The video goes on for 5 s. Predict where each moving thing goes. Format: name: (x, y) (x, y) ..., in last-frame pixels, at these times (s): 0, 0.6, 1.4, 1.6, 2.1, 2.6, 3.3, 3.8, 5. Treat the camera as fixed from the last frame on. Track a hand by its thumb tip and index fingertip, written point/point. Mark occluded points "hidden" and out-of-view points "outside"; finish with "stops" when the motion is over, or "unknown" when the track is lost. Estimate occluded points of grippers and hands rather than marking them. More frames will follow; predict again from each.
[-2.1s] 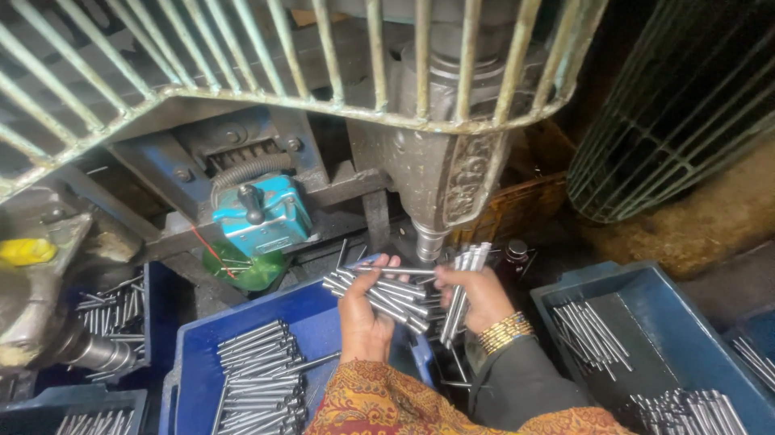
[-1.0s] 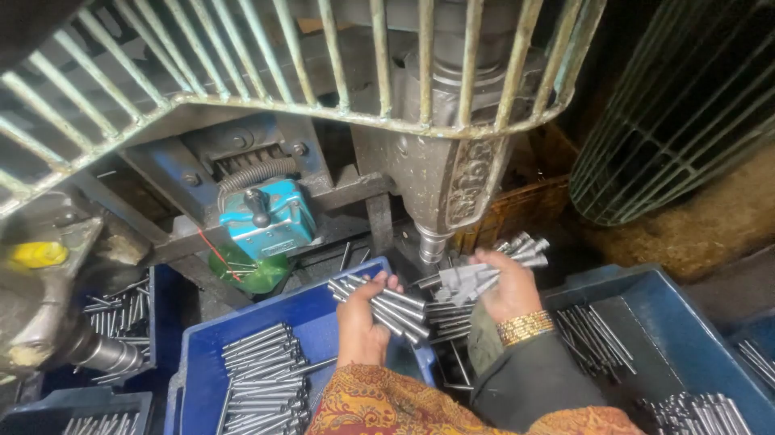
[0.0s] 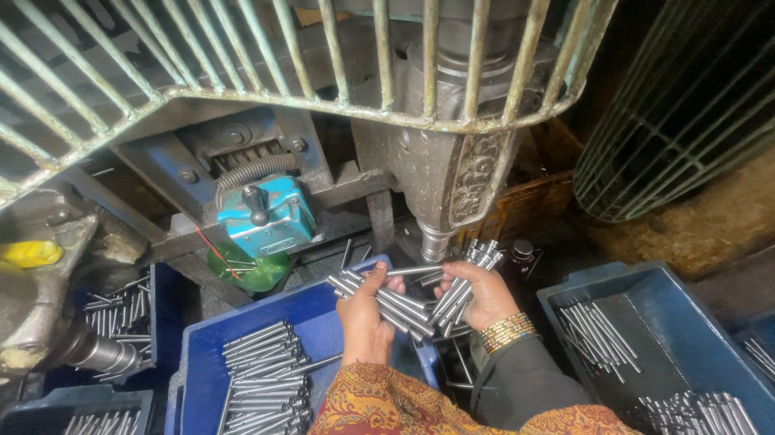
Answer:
bunch of steel rods: (465, 286) (465, 286) (464, 287) (466, 288) (464, 287) (480, 270) (461, 295) (466, 292) (453, 309)
left hand: (383, 266)/(377, 275) (380, 267)/(375, 273) (392, 271)/(382, 265) (390, 269)/(382, 272) (381, 259)/(383, 273) (389, 281)/(380, 272) (385, 272)/(374, 261) (389, 270)/(379, 266) (377, 268)/(367, 267)
right hand: (438, 269)/(449, 268) (440, 269)/(450, 268) (443, 271)/(450, 269) (444, 271)/(451, 269) (445, 267)/(452, 267) (470, 286)/(470, 254) (443, 264)/(444, 270) (445, 269)/(450, 269) (436, 287)/(440, 287)

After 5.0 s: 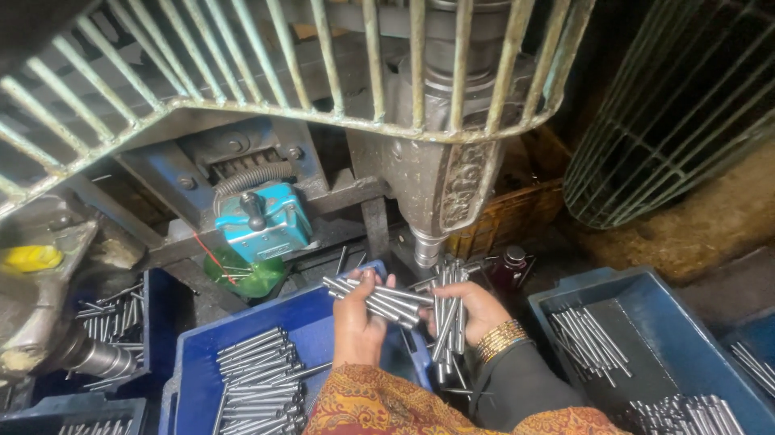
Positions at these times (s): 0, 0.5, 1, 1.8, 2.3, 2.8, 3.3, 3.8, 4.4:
bunch of steel rods: (448, 314) (458, 292) (459, 286) (454, 295) (455, 294) (454, 291) (454, 308) (458, 295) (454, 291)
left hand: (373, 273)/(363, 273) (370, 273)/(360, 272) (372, 277)/(373, 278) (390, 276)/(381, 269) (387, 266)/(383, 277) (385, 262)/(384, 279) (381, 276)/(372, 257) (380, 268)/(374, 269) (368, 258)/(368, 277)
right hand: (431, 293)/(435, 293) (440, 264)/(446, 265) (442, 260)/(450, 263) (440, 271)/(443, 270) (441, 270)/(448, 268) (441, 263)/(451, 265) (440, 287)/(438, 279) (445, 269)/(452, 266) (444, 268)/(449, 264)

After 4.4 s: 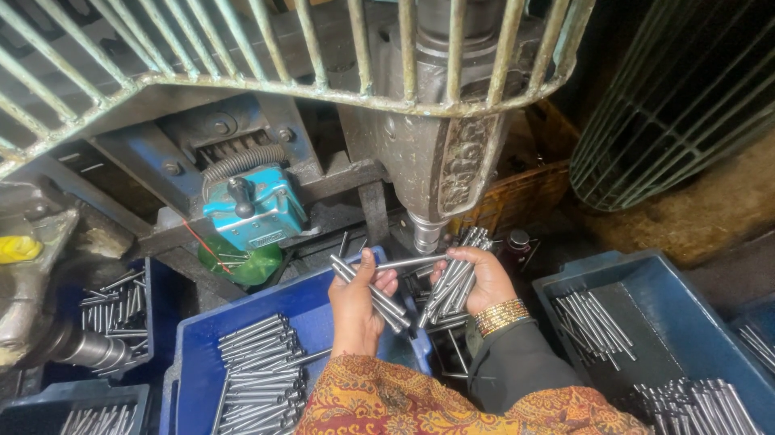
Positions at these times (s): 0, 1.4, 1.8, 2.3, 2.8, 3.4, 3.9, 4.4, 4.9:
bunch of steel rods: (372, 294) (378, 292) (377, 295) (375, 297) (387, 287) (387, 294) (384, 294) (389, 316) (399, 263)
left hand: (367, 245)/(367, 264) (383, 256)/(377, 259) (383, 255)/(376, 265) (378, 257)/(376, 265) (388, 267)/(374, 249) (399, 260)/(384, 260) (394, 259)/(378, 258) (408, 277)/(407, 268) (394, 257)/(385, 255)
right hand: (445, 255)/(451, 251) (444, 260)/(451, 257) (443, 259)/(453, 256) (445, 259)/(453, 252) (438, 267)/(440, 267) (443, 254)/(449, 256) (441, 254)/(448, 256) (445, 260)/(451, 261) (437, 250)/(440, 256)

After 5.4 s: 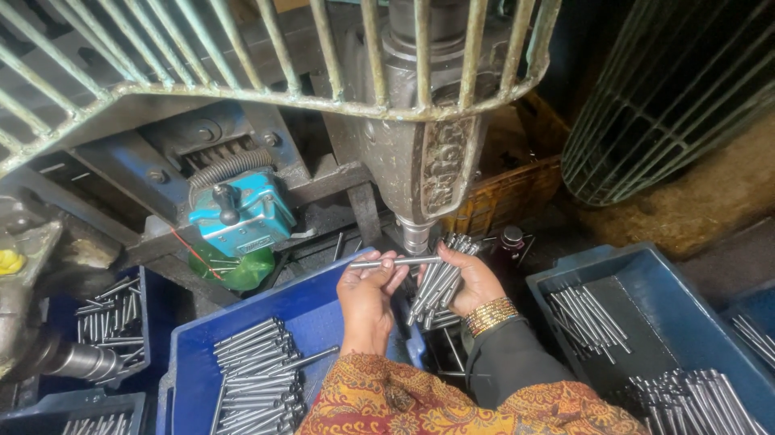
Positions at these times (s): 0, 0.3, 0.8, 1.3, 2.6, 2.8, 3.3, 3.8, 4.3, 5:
bunch of steel rods: (441, 283) (441, 280) (447, 277) (529, 343) (574, 312) (593, 313) stops
single steel rod: (311, 358) (311, 358) (311, 358) (311, 358) (311, 358) (311, 358) (311, 358) (286, 353) (267, 349) hidden
left hand: (389, 260)/(377, 255) (388, 259)/(378, 255) (417, 278)/(412, 273) (496, 380)/(484, 330) (520, 320)/(495, 260) (385, 327)/(375, 294) (209, 403)/(172, 408) outside/(182, 430) outside outside/(185, 434)
right hand: (431, 245)/(431, 254) (434, 245)/(432, 253) (436, 253)/(437, 254) (496, 360)/(496, 324) (595, 324)/(589, 288) (608, 309)/(609, 283) (345, 372)/(326, 327) (321, 340)/(321, 339) (239, 404)/(240, 399) (269, 419)/(243, 353)

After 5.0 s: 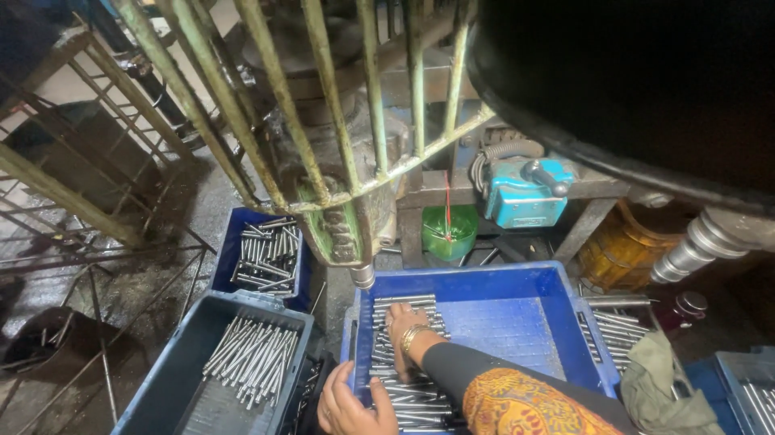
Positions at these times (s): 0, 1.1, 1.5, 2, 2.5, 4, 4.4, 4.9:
bunch of steel rods: (400, 335) (412, 333) (402, 348) (571, 327) (566, 307) (551, 300) stops
small bunch of steel rods: hidden hidden hidden hidden hidden (650, 322) (647, 321) (688, 308)
left hand: (373, 378)/(353, 366) (376, 357)/(357, 352) (387, 328)/(401, 329) (567, 307)/(550, 279) (551, 276)/(553, 273) (545, 274)/(538, 268) (543, 275)/(535, 269) (553, 279)/(540, 269)
right hand: (407, 384)/(387, 316) (414, 356)/(416, 329) (421, 376)/(401, 344) (669, 312)/(641, 296) (616, 293)/(612, 289) (629, 295)/(631, 298) (627, 292)/(631, 300) (675, 286)/(674, 286)

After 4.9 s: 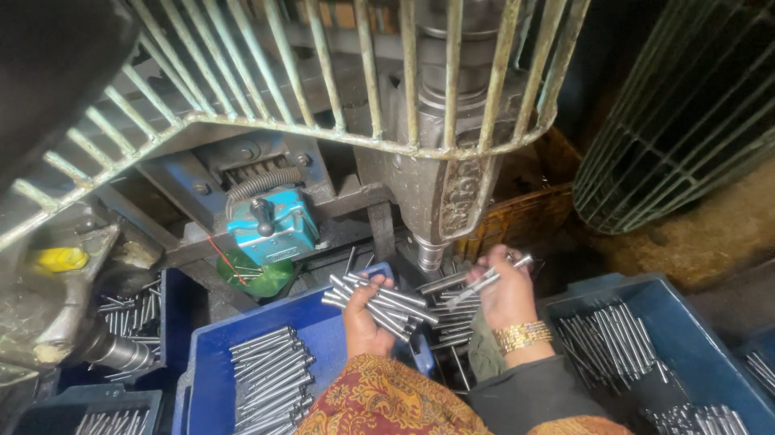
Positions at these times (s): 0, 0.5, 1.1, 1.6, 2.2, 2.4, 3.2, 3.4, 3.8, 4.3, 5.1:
small bunch of steel rods: (487, 278) (463, 309) (463, 301) (463, 301) (461, 297) (476, 280) (461, 301) stops
right hand: (473, 262)/(474, 261) (431, 296)/(436, 291) (442, 269)/(442, 282) (442, 267)/(446, 279) (438, 268)/(448, 279) (476, 253)/(469, 271) (439, 274)/(446, 280) (435, 275)/(436, 276) (438, 262)/(447, 276) (436, 270)/(443, 270) (440, 269)/(446, 270)

